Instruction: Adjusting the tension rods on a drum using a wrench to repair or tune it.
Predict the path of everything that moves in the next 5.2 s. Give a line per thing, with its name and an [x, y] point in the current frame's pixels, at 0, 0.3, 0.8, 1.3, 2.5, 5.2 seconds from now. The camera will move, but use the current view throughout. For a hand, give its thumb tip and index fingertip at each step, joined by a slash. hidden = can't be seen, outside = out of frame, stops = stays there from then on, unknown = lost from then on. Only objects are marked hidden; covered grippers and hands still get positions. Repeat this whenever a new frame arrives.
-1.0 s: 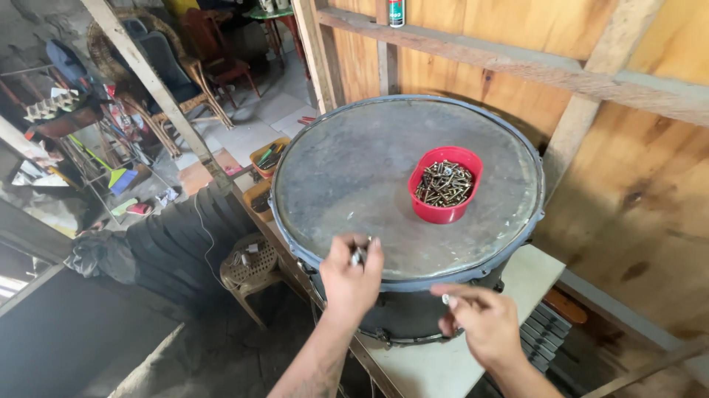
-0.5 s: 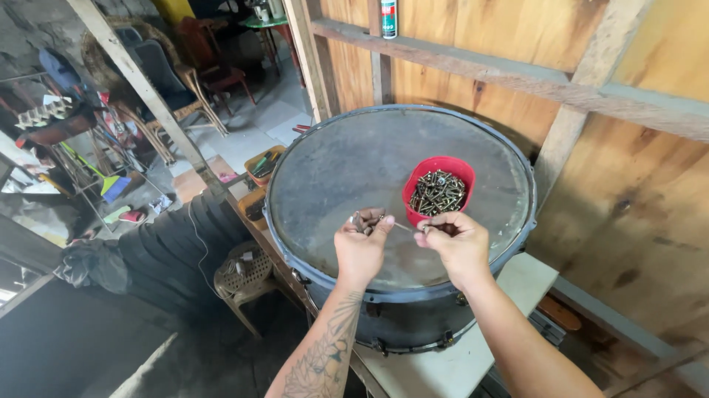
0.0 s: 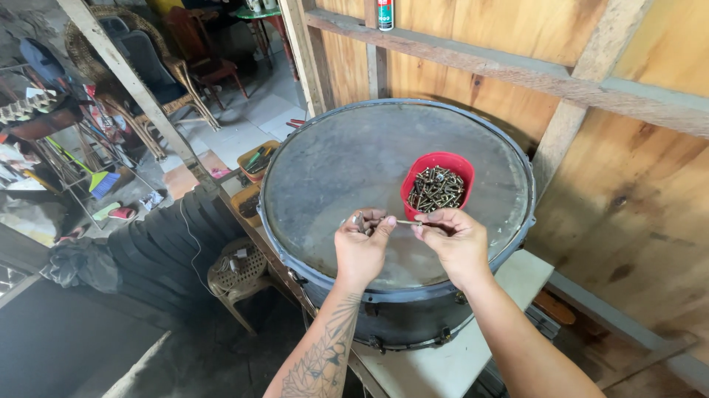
small metal wrench: [359, 223] [360, 223] [355, 220] [351, 220] hidden [205, 221]
left hand: [393, 218]/[383, 215] [391, 218]/[383, 216] [385, 218]/[379, 218] [383, 215]/[376, 218] [435, 210]/[435, 208] [202, 231]/[203, 234]
right hand: [417, 229]/[426, 218] [417, 229]/[426, 219] [440, 207]/[417, 220] [435, 212]/[409, 229] [416, 246]/[418, 235] unknown

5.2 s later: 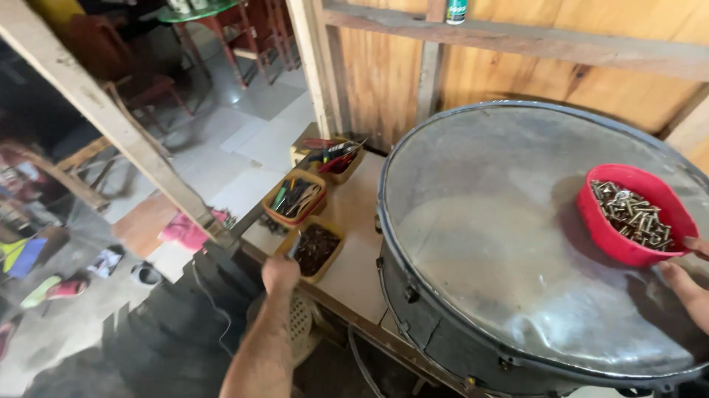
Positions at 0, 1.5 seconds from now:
left hand: [293, 259]/[290, 261] [323, 233]/[331, 221]

